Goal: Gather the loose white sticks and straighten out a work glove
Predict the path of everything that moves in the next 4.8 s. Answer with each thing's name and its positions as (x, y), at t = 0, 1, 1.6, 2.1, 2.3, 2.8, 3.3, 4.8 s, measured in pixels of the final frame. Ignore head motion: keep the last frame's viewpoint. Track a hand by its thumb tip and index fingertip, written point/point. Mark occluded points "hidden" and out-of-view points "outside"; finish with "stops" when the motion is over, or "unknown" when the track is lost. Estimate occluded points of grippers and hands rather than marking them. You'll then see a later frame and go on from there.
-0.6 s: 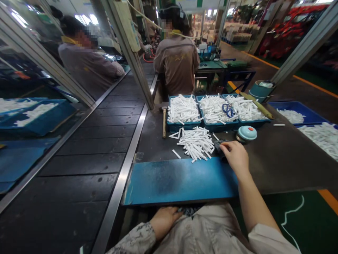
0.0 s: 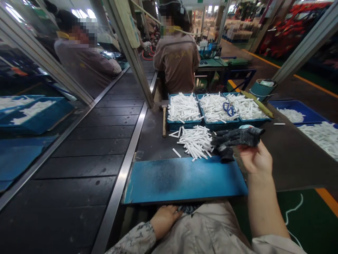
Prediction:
dark gray work glove: (240, 137) (178, 161) (172, 174) (164, 189) (163, 184) (169, 176) (171, 171) (178, 179)
right hand: (256, 136)/(250, 133) (193, 162)/(198, 162) (183, 175)/(180, 176) (172, 201)/(166, 200) (169, 191)/(163, 191) (181, 171)/(175, 172) (173, 180)/(176, 181) (170, 197)/(170, 197)

